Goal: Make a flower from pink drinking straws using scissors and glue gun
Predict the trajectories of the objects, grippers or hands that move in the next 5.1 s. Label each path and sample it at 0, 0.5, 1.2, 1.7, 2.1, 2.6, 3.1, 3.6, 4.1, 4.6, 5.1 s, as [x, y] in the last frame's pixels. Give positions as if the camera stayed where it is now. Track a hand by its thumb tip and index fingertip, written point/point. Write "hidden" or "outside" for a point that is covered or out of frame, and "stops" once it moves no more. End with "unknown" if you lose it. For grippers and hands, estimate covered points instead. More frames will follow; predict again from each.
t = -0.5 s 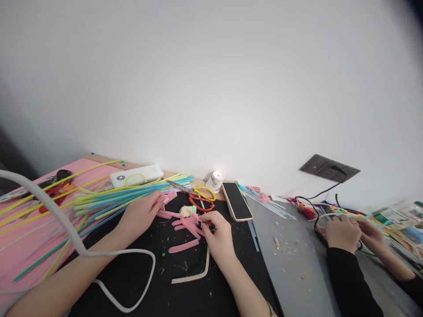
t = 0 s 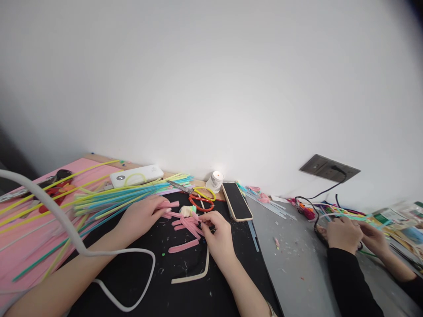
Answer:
flat pink straw piece: [170, 205] [166, 203] [167, 208] [170, 196] [170, 201] [171, 206] [171, 206] [171, 207] [170, 204] hidden hidden
left hand: [169, 207]/[170, 208] [169, 207]/[168, 204] [168, 205]/[169, 211] [160, 197]/[164, 197] unknown
right hand: [205, 224]/[198, 222] [206, 223]/[199, 221] [202, 226]/[196, 220] [203, 232]/[193, 221] [202, 230]/[193, 221] [202, 230]/[193, 221] [202, 230]/[193, 221] [202, 227]/[194, 220] [197, 230]/[189, 222] [198, 232]/[193, 233] [204, 225]/[198, 214]

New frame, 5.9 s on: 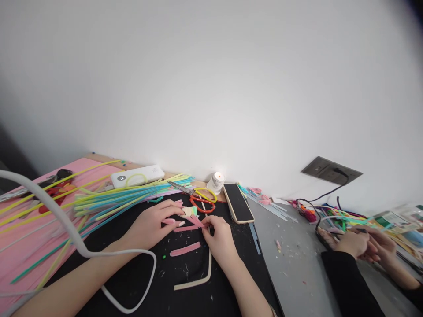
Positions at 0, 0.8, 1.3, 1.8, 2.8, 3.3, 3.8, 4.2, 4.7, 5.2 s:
flat pink straw piece: [185, 249] [185, 249] [185, 249] [185, 249] [185, 249] [185, 249] [185, 249] [185, 249] [183, 234] [184, 236]
flat pink straw piece: [186, 229] [186, 229] [186, 229] [186, 229] [188, 226] [186, 225] [186, 228] [174, 202] hidden hidden
flat pink straw piece: [195, 221] [191, 211] [197, 217] [188, 221] [174, 203] hidden hidden hidden hidden hidden
bent cream strip: [208, 278] [200, 278] [202, 279] [202, 279] [202, 279] [202, 279] [202, 279] [202, 279] [195, 273] [201, 266]
left hand: [177, 218]/[185, 215] [173, 209]/[171, 216] [164, 199]/[167, 198] [178, 218]/[181, 224] [169, 202]/[172, 195] [179, 222]/[181, 227] [179, 225]/[178, 235] [170, 204]/[173, 206] [181, 228]/[182, 234] [181, 233]/[179, 242]
right hand: [207, 230]/[201, 226] [210, 218]/[209, 226] [208, 219]/[208, 228] [199, 230]/[195, 222] [203, 234]/[192, 228] [202, 227]/[199, 222] [198, 227]/[197, 225] [192, 248]/[192, 244] [196, 237]/[193, 233] [198, 232]/[197, 230]

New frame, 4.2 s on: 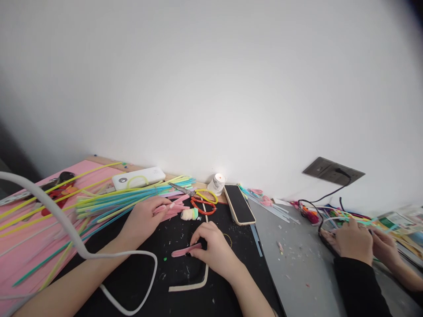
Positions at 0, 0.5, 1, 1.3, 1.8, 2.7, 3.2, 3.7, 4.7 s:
flat pink straw piece: [186, 251] [184, 236] [185, 238] [183, 229] [184, 235] [190, 228] [190, 230] [183, 242] [183, 242]
folded pink straw piece: hidden hidden hidden hidden hidden hidden [177, 209] [172, 223] [189, 235]
bent cream strip: [204, 284] [196, 275] [202, 268] [195, 282] [205, 275] stops
left hand: [170, 206]/[174, 208] [181, 230]/[183, 236] [182, 235]/[180, 244] [179, 226]/[176, 235] [183, 231]/[180, 243] [187, 227]/[190, 232] [179, 205]/[183, 214] [183, 208]/[184, 216] [189, 231]/[186, 238]
right hand: [193, 250]/[193, 245] [196, 239]/[194, 235] [199, 234]/[198, 232] [197, 231]/[197, 232] [197, 226]/[199, 235] [195, 230]/[196, 229] [198, 226]/[193, 228] [202, 233]/[194, 227] [191, 237]/[200, 242]

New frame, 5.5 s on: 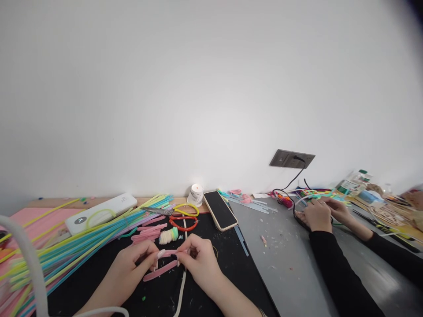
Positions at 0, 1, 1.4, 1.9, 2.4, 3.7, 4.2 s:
pink hot glue gun: hidden hidden [304, 221] [304, 221] [304, 221] [245, 218] [246, 222]
folded pink straw piece: [169, 253] [169, 244] [168, 241] [168, 242] [169, 242] [164, 233] [164, 233]
left hand: [161, 251]/[154, 268] [159, 249]/[155, 261] [156, 247]/[156, 258] [156, 249]/[157, 258] [157, 250]/[152, 262] [151, 243]/[149, 252] [152, 243]/[150, 252]
right hand: [176, 255]/[180, 257] [201, 222]/[202, 233] [260, 210]/[251, 202] [259, 213]/[250, 203] [258, 212]/[249, 202] [257, 227]/[253, 216] [252, 233]/[253, 224]

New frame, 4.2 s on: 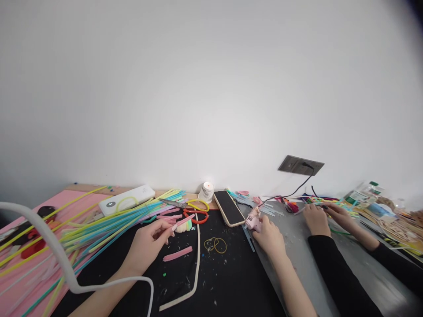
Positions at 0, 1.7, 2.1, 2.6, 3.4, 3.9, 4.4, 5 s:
pink hot glue gun: [254, 220] [213, 224] [219, 219] [208, 227] [201, 233] [206, 229] [211, 224] [204, 231]
folded pink straw piece: [183, 221] [191, 242] [188, 230] [183, 217] stops
left hand: [174, 228]/[171, 236] [183, 242]/[182, 253] [178, 235]/[175, 246] [170, 228]/[173, 234] [171, 229]/[171, 238] stops
right hand: [259, 231]/[260, 223] [202, 232]/[199, 219] [207, 228]/[206, 220] [200, 237]/[197, 236] [199, 245]/[202, 246] [203, 238]/[207, 240] [208, 231]/[209, 234] [203, 241]/[208, 244]

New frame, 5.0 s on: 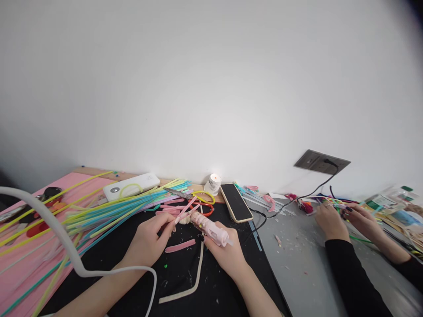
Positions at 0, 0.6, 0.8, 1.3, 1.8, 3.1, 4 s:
pink hot glue gun: [210, 228] [214, 224] [219, 221] [212, 227] [214, 225] [225, 217] [268, 238]
right hand: [207, 237]/[213, 241] [210, 231]/[211, 234] [213, 227]/[213, 231] [208, 235]/[209, 238] [208, 235]/[208, 237] [220, 222]/[219, 223] [272, 249]/[272, 238]

